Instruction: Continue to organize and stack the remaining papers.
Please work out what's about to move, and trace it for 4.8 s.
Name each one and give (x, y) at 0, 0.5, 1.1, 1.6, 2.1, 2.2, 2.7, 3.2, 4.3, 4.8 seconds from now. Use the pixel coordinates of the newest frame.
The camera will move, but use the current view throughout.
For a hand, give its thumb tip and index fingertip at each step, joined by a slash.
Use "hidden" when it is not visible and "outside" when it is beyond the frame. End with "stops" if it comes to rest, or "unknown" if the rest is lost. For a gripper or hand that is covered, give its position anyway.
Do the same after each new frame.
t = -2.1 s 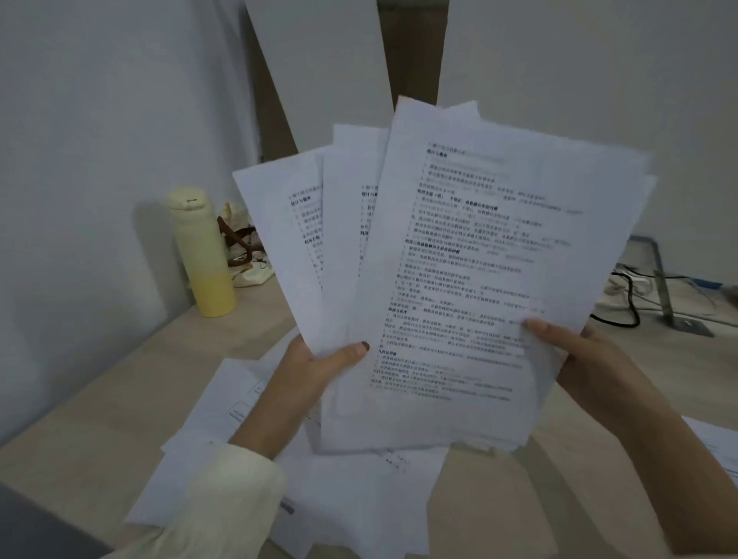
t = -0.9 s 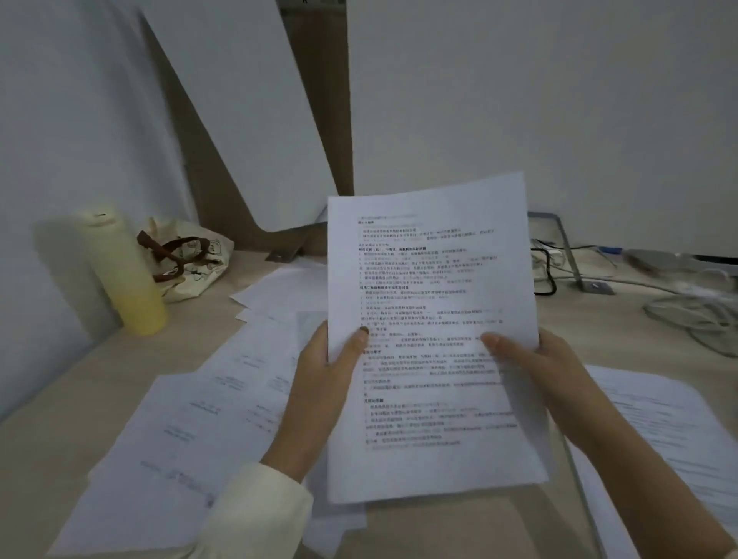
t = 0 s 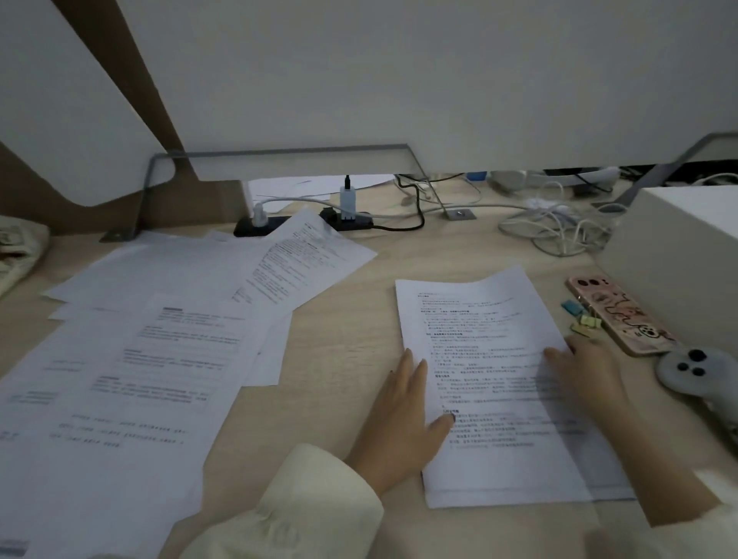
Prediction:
bunch of densely printed sheets: (490, 386) (457, 378) (448, 377) (415, 343) stops
sheet with boxed text: (144, 403) (144, 403) (144, 403) (144, 403) (195, 377) (216, 366) (210, 388) outside (153, 308) (219, 225)
printed sheet: (46, 380) (46, 380) (46, 380) (46, 380) (46, 426) (59, 437) (48, 452) (38, 439) hidden hidden
sheet with boxed text: outside outside outside outside outside outside outside outside (42, 548) outside
left hand: (452, 407)/(421, 349) (435, 500)/(408, 377) (412, 462)/(394, 386) (87, 427)/(57, 390) (37, 439)/(6, 416) (12, 442)/outside (8, 441)/outside outside outside/(51, 522) outside
right hand: (549, 352)/(552, 363) (507, 346)/(514, 343) (462, 349)/(469, 323) (227, 368)/(239, 358) (220, 359)/(223, 347) (237, 349)/(240, 334) (228, 359)/(216, 351) (4, 325)/outside (186, 266)/(181, 263) (256, 255)/(261, 231)

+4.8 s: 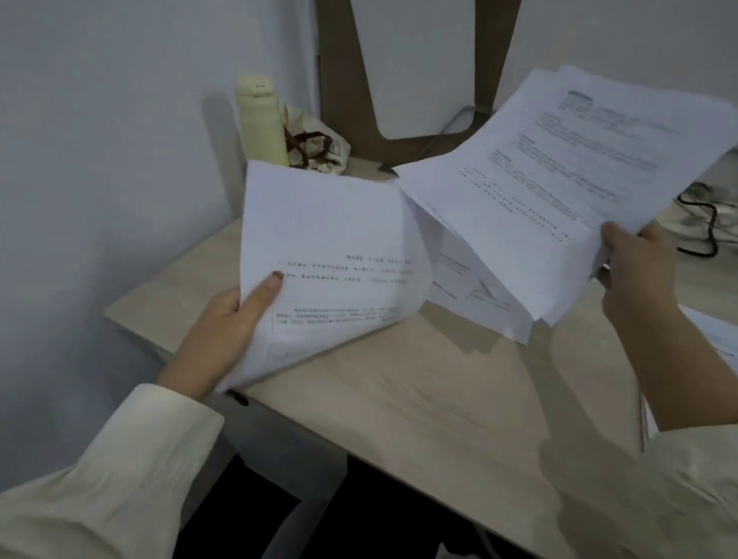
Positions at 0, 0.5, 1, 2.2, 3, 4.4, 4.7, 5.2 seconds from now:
sheet with boxed text: (565, 184) (499, 243) (441, 366) hidden hidden hidden hidden hidden
sheet with boxed text: (329, 265) (319, 208) (413, 282) (447, 338) (570, 186) outside outside (710, 301)
left hand: (283, 269)/(297, 288) (244, 164)/(267, 155) (411, 299)/(424, 295) (375, 306)/(357, 289) (459, 237)/(462, 206) outside/(707, 405) outside/(705, 404) (521, 278)/(511, 251)
right hand: (604, 223)/(608, 202) (550, 253)/(543, 230) (490, 309)/(474, 289) (491, 311)/(479, 284) (584, 262)/(575, 239) outside outside (607, 304)/(610, 283)

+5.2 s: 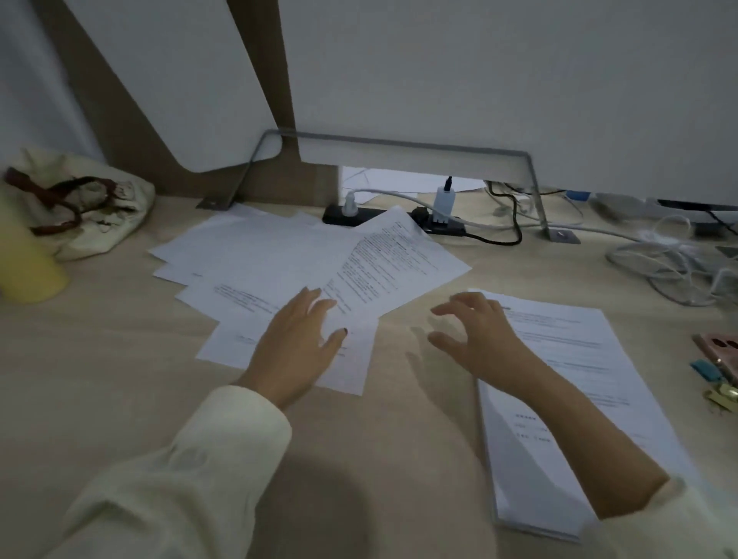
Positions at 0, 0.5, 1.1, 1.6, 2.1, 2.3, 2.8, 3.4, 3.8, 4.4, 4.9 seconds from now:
densely printed sheet: (254, 254) (254, 254) (259, 251) (249, 244) (372, 270) (375, 306) (327, 345) (299, 352) (303, 343) (275, 372) (203, 376)
printed sheet: (236, 302) (236, 302) (236, 302) (236, 302) (266, 293) (236, 324) (254, 376) (217, 417) (225, 424) hidden hidden
densely printed sheet: (386, 265) (386, 265) (386, 265) (386, 265) (386, 265) (386, 265) (386, 265) (386, 265) (383, 280) (342, 303) hidden
left hand: (343, 321)/(333, 289) (273, 321)/(249, 323) (289, 344)/(268, 349) (290, 351)/(274, 306) (268, 351)/(269, 345) (289, 362)/(282, 381) (243, 345)/(196, 333) (228, 330)/(240, 356) (229, 353)/(246, 343) (205, 376)/(216, 358) (118, 379)/(127, 356)
right hand: (426, 331)/(429, 304) (272, 307)/(285, 287) (272, 303)/(272, 283) (289, 247)/(287, 250) (449, 286)/(453, 276) (461, 311)/(460, 299) (405, 345)/(413, 370) (419, 303)/(420, 312) (403, 313)/(397, 313) (336, 339)/(321, 344) (303, 320)/(316, 285)

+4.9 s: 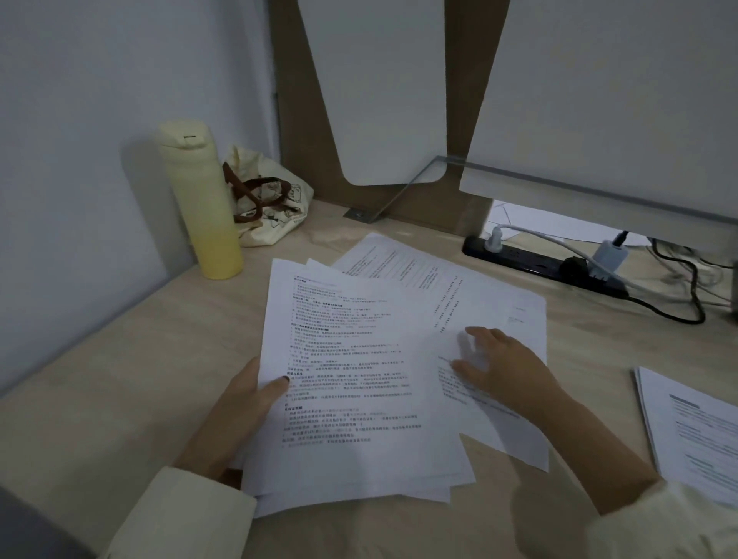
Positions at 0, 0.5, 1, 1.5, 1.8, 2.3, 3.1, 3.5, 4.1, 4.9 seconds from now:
densely printed sheet: (346, 386) (341, 367) (338, 375) hidden hidden hidden hidden hidden hidden hidden
sheet with boxed text: (444, 294) (449, 301) (402, 283) (338, 387) (366, 383) (464, 372) hidden hidden hidden hidden
densely printed sheet: (496, 409) (496, 409) (496, 409) (496, 409) (496, 409) (532, 324) hidden hidden hidden hidden
left hand: (288, 372)/(293, 350) (277, 372)/(272, 346) (284, 378)/(275, 339) (299, 386)/(292, 359) (301, 381)/(303, 352) (393, 346)/(388, 322) (425, 252)/(421, 218) (432, 285)/(438, 249) (431, 331)/(444, 301) outside
right hand: (452, 357)/(465, 322) (494, 326)/(488, 321) (458, 304)/(443, 294) (401, 359)/(389, 343) (550, 369)/(547, 362) (509, 363)/(504, 371) (590, 318)/(580, 283) (588, 326)/(569, 296) (574, 355)/(562, 329) outside

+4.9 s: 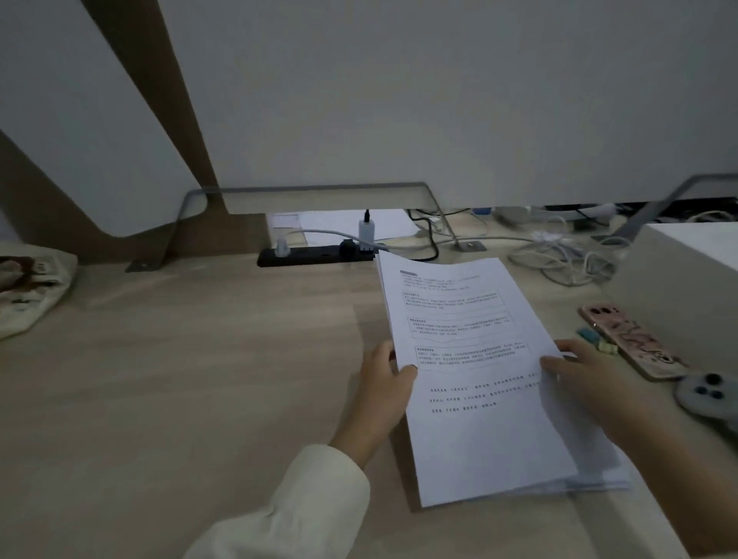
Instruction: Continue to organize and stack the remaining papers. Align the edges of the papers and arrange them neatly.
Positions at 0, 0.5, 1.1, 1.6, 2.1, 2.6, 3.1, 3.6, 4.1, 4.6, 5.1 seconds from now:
stack of printed papers: (588, 461) (480, 395) (388, 394) (296, 261) (281, 308) (282, 290) (249, 301) (242, 304) (239, 306) (261, 314) (238, 265)
sheet with boxed text: (473, 371) (480, 395) hidden hidden hidden hidden hidden hidden hidden hidden hidden
left hand: (416, 363)/(419, 349) (438, 372)/(411, 351) (329, 368)/(325, 357) (240, 289)/(234, 265) (240, 329)/(246, 308) (239, 326)/(236, 304) (139, 152)/(162, 147) (107, 143)/(147, 157) (164, 258)/(164, 237) (323, 194)/(299, 145) (166, 141)/(169, 148)
right hand: (545, 357)/(539, 350) (547, 383)/(552, 391) (422, 389)/(414, 369) (372, 307)/(355, 283) (349, 327)/(329, 300) (339, 318)/(318, 297) (335, 325)/(313, 300) (337, 324)/(315, 303) (331, 309)/(306, 284) (318, 326)/(306, 296) (402, 339)/(386, 320)

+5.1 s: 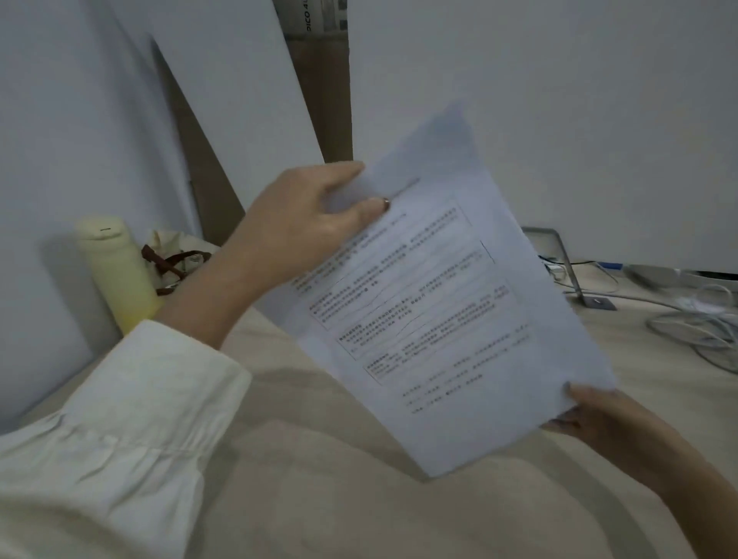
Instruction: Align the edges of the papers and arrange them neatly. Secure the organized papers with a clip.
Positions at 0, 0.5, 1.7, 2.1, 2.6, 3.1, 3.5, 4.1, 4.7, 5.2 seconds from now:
stack of printed papers: (432, 300) (431, 371) (431, 359) (405, 357) (431, 311) (447, 326) (452, 322) (525, 453) (542, 462) (512, 449)
blue and yellow binder clips: outside outside outside outside outside outside outside outside outside (618, 392)
left hand: (396, 193)/(395, 197) (344, 378)/(340, 361) (305, 353)/(323, 348) (335, 342)/(337, 327) (353, 309)/(354, 285) (370, 338)/(370, 311) (373, 344)/(378, 325) (449, 369)/(458, 364) (472, 380)/(481, 376) (448, 377)/(453, 375)
right hand: (546, 394)/(525, 369) (513, 404)/(493, 386) (490, 396)/(479, 386) (458, 419)/(444, 399) (510, 352)/(498, 312) (513, 364)/(497, 333) (512, 361)/(499, 331) (587, 428)/(563, 415) outside (615, 406)/(610, 387)

